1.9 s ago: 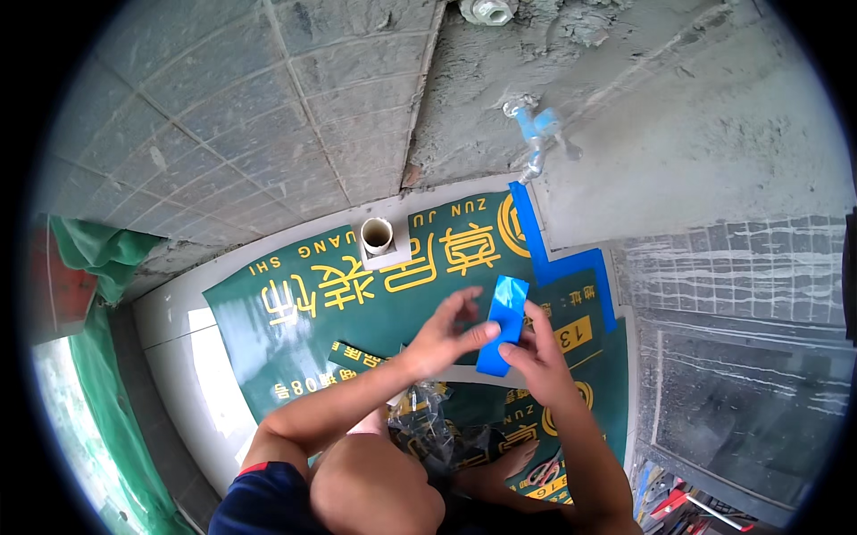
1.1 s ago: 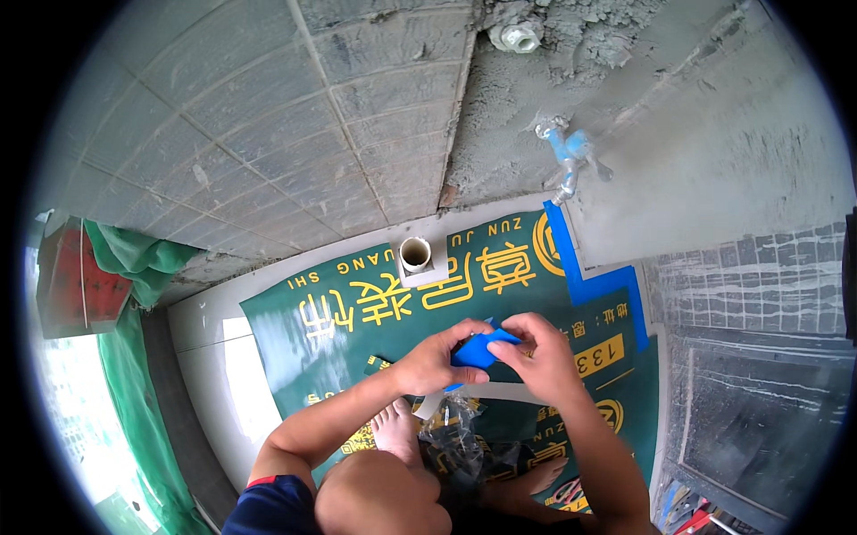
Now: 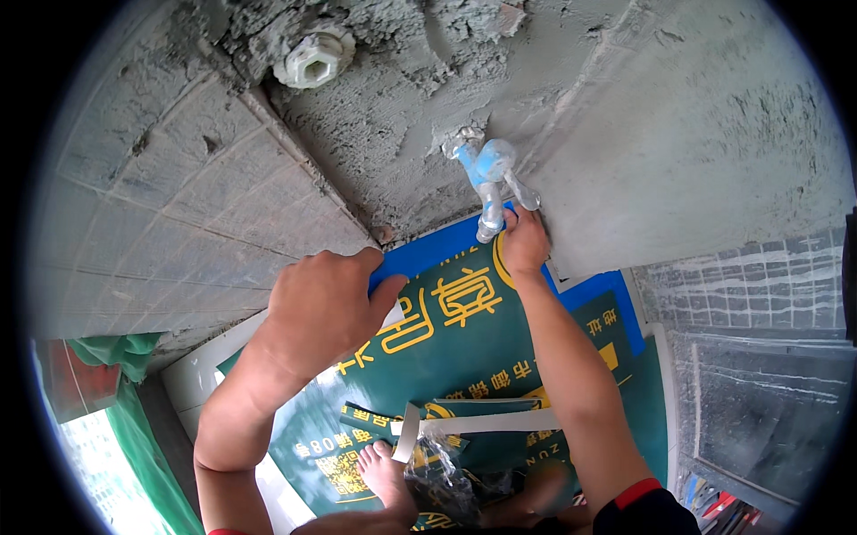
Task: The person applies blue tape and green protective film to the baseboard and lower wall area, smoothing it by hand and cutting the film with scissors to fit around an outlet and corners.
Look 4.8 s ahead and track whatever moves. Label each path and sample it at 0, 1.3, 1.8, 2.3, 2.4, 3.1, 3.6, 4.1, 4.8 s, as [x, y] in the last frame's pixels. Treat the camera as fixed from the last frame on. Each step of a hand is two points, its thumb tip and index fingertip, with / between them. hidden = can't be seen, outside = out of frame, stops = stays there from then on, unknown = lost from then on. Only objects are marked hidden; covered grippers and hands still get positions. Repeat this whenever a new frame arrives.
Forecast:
roll of blue tape: hidden hidden [305, 295] [305, 295] hidden hidden hidden [335, 276] [321, 289]
left hand: [389, 284]/[369, 279] [395, 276]/[377, 274] [400, 276]/[378, 274] [406, 272]/[384, 264] [409, 276]/[388, 261] [411, 263]/[388, 252] [416, 251]/[391, 249] [388, 267]/[375, 256] [369, 262]/[358, 253]
right hand: [507, 209]/[515, 212] [505, 221]/[514, 212] [507, 225]/[522, 208] [461, 267]/[494, 219] [452, 271]/[489, 221] [425, 272]/[472, 225] [378, 300]/[416, 247] [371, 312]/[382, 267] [385, 261]/[385, 255]

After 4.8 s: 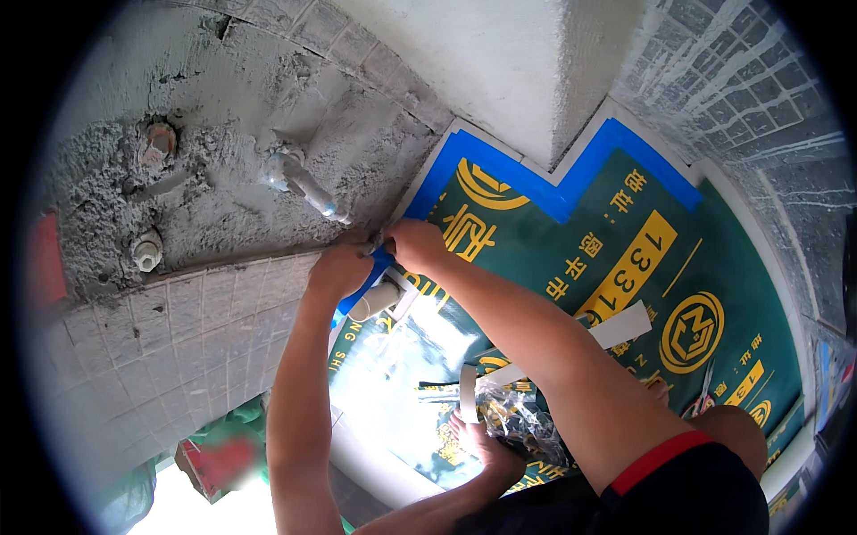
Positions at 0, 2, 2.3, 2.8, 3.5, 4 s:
roll of blue tape: [347, 301] [308, 392] [317, 403] [333, 411] [327, 406] [328, 406]
left hand: [370, 258]/[364, 255] [333, 382]/[318, 389] [345, 399]/[327, 405] [361, 409]/[344, 418] [354, 401]/[337, 409] [353, 402]/[336, 408]
right hand: [391, 247]/[389, 241] [415, 240]/[414, 229] [391, 244]/[390, 237] [381, 255]/[393, 255] [421, 248]/[405, 242] [430, 245]/[403, 237]

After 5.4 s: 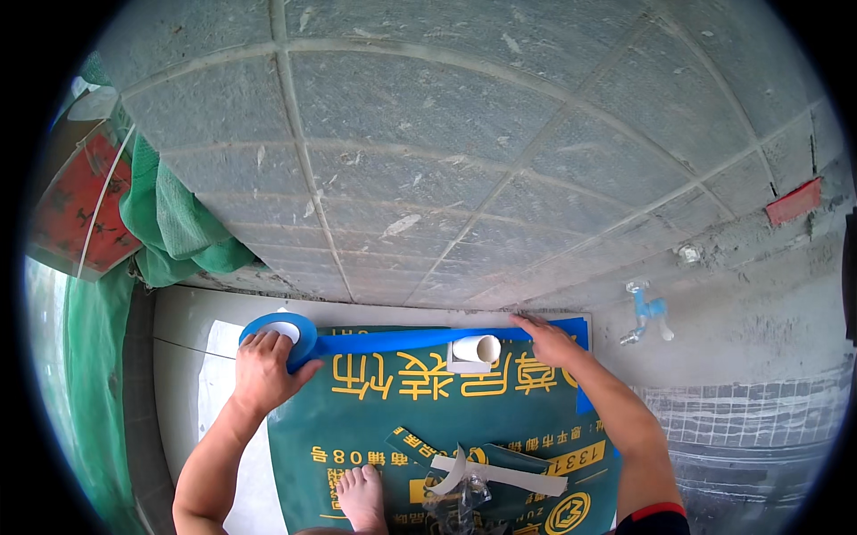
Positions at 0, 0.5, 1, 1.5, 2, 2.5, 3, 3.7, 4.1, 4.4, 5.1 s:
roll of blue tape: [277, 338] [278, 342] [276, 345] [278, 323] [285, 314] [284, 309] [281, 308] [286, 308] [280, 321] [224, 310] [203, 329]
left hand: [314, 366]/[285, 353] [313, 370]/[284, 356] [312, 371]/[284, 357] [312, 348]/[286, 336] [314, 334]/[289, 323] [312, 330]/[287, 319] [317, 329]/[292, 317] [322, 336]/[298, 320] [293, 357]/[271, 333] [259, 325]/[235, 308] [268, 337]/[237, 332]
right hand: [539, 343]/[513, 316] [532, 336]/[518, 315] [534, 338]/[520, 316] [506, 369]/[510, 351] [498, 352]/[514, 329] [484, 379]/[495, 357] [410, 353]/[445, 327] [359, 354]/[394, 322] [345, 352]/[381, 317] stops

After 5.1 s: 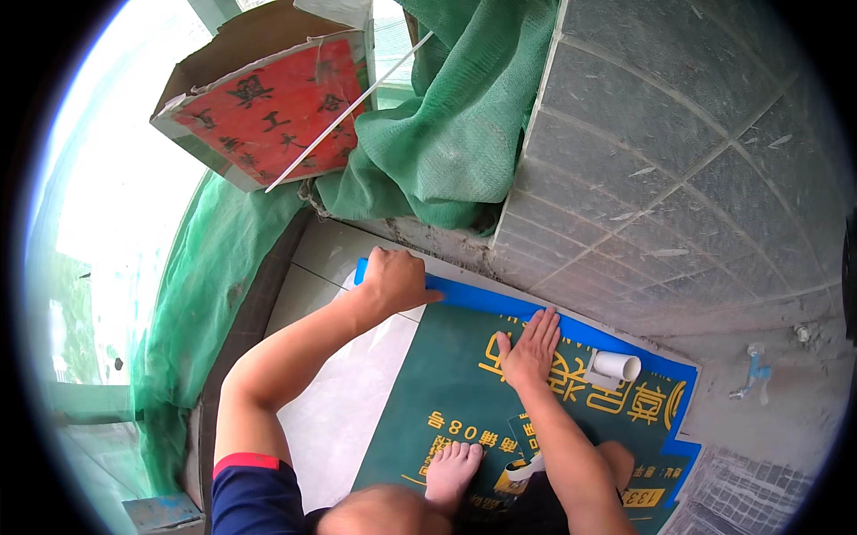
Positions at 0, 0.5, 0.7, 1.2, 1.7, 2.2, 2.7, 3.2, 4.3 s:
roll of blue tape: [370, 272] [385, 262] [386, 261] [381, 263] [365, 256] [367, 254] [377, 272] [329, 311] [552, 420]
left hand: [439, 299]/[406, 284] [433, 273]/[428, 268] [433, 275]/[429, 269] [431, 281]/[425, 272] [408, 270]/[403, 265] [411, 270]/[407, 268] [423, 286]/[420, 284] [363, 302]/[355, 304] [564, 428]/[561, 417]
right hand: [502, 333]/[543, 311] [501, 334]/[539, 307] [486, 332]/[514, 299] [431, 318]/[456, 280] [426, 313]/[450, 275] [450, 280]/[457, 286] [456, 273]/[463, 289] [427, 275]/[435, 267] [600, 424]/[590, 408]

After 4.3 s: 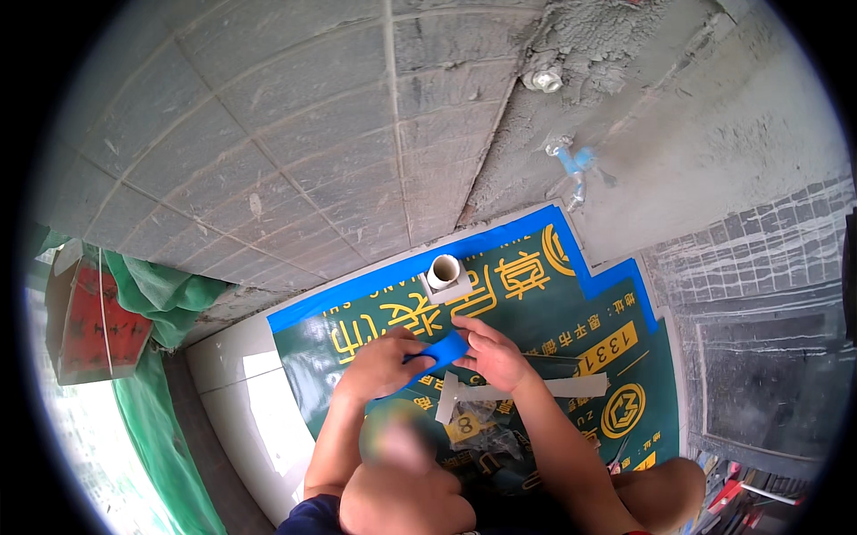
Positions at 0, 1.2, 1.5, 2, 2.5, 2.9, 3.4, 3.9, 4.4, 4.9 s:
roll of blue tape: [418, 364] [406, 349] [374, 361] [352, 328] [347, 333] [350, 332] [351, 324] [361, 325] [386, 344] [379, 373]
left hand: [428, 364]/[424, 355] [436, 359]/[405, 313] [423, 365]/[401, 351] [409, 317]/[382, 323] [407, 315]/[391, 307] [410, 312]/[396, 306] [418, 311]/[405, 309] [408, 304]/[395, 301] [416, 312]/[418, 314] [384, 369]/[382, 358]
right hand: [469, 334]/[453, 326] [454, 323]/[457, 320] [473, 316]/[474, 315] [479, 284]/[484, 286] [480, 286]/[500, 274] [447, 326]/[470, 289] [408, 357]/[423, 309] [425, 302]/[431, 305] [419, 302]/[429, 311] [400, 334]/[405, 332]

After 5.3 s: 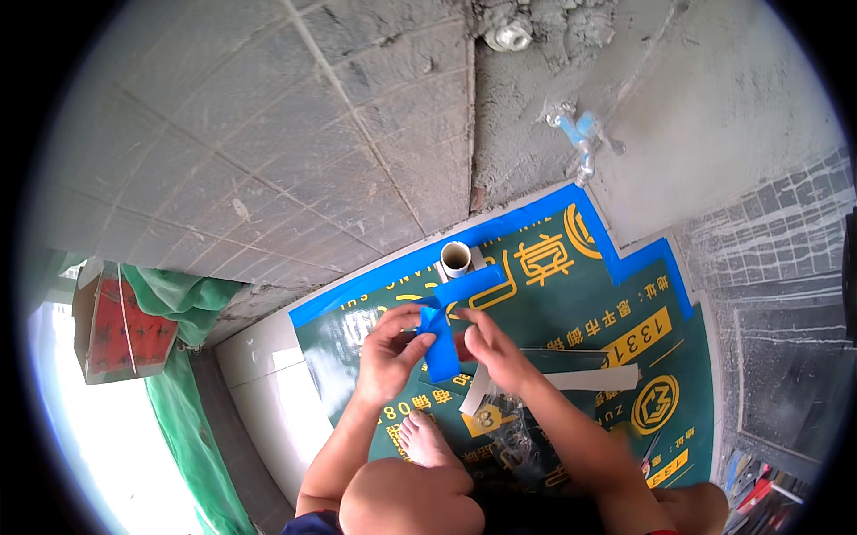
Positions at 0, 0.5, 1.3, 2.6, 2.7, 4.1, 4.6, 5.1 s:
roll of blue tape: [438, 344] [471, 369] [474, 365] [496, 330] [496, 330] [489, 328] [513, 323] [514, 333]
left hand: [431, 339]/[430, 321] [445, 367]/[445, 343] [443, 317]/[432, 316] [456, 232]/[452, 237] [456, 233]/[452, 238] [481, 267]/[484, 260] [509, 275]/[513, 264] [507, 273]/[513, 266]
right hand: [462, 334]/[461, 312] [468, 361]/[466, 333] [467, 351]/[479, 309] [487, 287]/[485, 295] [486, 287]/[486, 295] [483, 284]/[487, 283] [510, 277]/[508, 272] [515, 279]/[507, 294]

